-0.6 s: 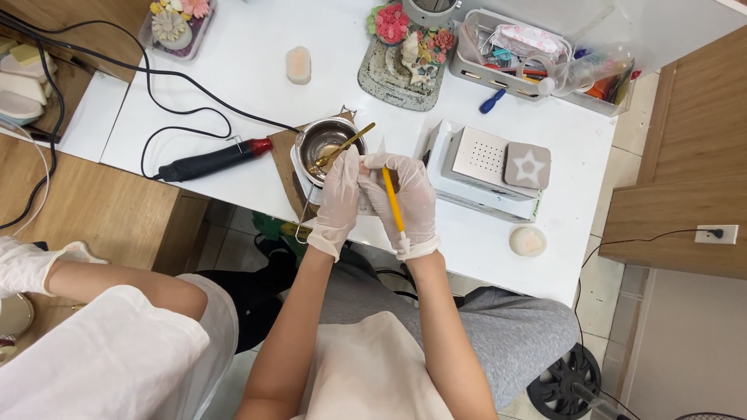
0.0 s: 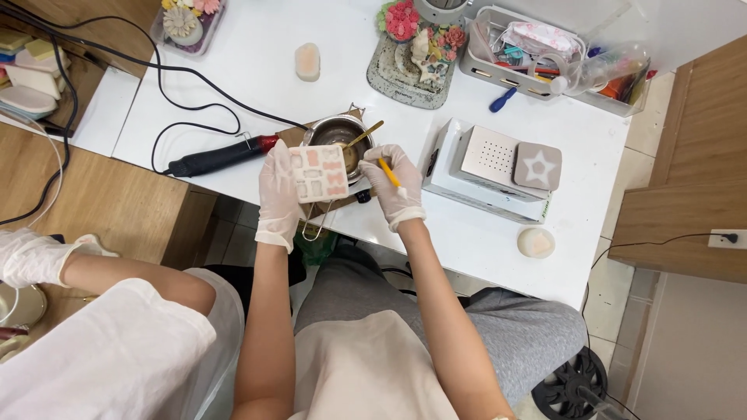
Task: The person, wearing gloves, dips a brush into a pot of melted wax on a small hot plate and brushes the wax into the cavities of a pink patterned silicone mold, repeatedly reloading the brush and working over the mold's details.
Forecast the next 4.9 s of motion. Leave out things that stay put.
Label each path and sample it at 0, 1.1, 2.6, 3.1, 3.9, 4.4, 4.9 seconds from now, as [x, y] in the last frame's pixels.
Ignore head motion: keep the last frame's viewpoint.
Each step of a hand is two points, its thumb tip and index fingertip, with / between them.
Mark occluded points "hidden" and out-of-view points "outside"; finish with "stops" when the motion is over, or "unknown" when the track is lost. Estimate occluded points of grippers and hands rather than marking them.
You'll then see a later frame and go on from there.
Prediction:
white silicone mold with pink cavities: [317, 173] [382, 195] [391, 198] [400, 204] [399, 200] [407, 203] [450, 207]
yellow brush tool with white tip: [391, 176] [453, 194] [453, 197] [448, 215] [483, 207] [465, 213] [547, 260]
left hand: [280, 149]/[299, 151] [367, 164]/[367, 150] [379, 159]/[380, 172] [391, 171]/[390, 160] [376, 161]/[376, 150] [392, 171]/[398, 176] [430, 186]/[439, 180]
right hand: [364, 164]/[370, 159] [407, 169]/[404, 180] [412, 175]/[406, 186] [411, 185]/[407, 179] [443, 168]/[429, 157] [432, 181]/[431, 171] [551, 206]/[555, 185]

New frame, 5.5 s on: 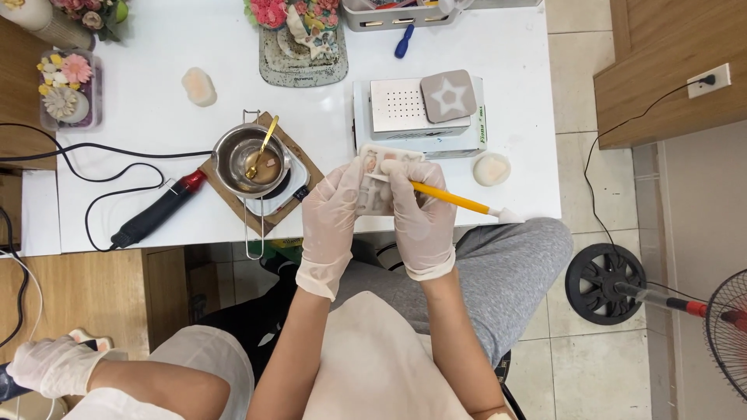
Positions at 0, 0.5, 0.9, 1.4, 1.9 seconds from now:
yellow brush tool with white tip: [449, 198] [432, 207] [432, 205] [435, 205] [421, 210]
left hand: [352, 167]/[369, 159] [354, 166]/[371, 164] [353, 168]/[368, 167] [353, 172]/[368, 173] [353, 177]/[367, 179]
right hand: [395, 174]/[395, 178] [389, 174]/[393, 176] [383, 177]/[389, 184] [388, 179]/[391, 190] [380, 182]/[381, 186]

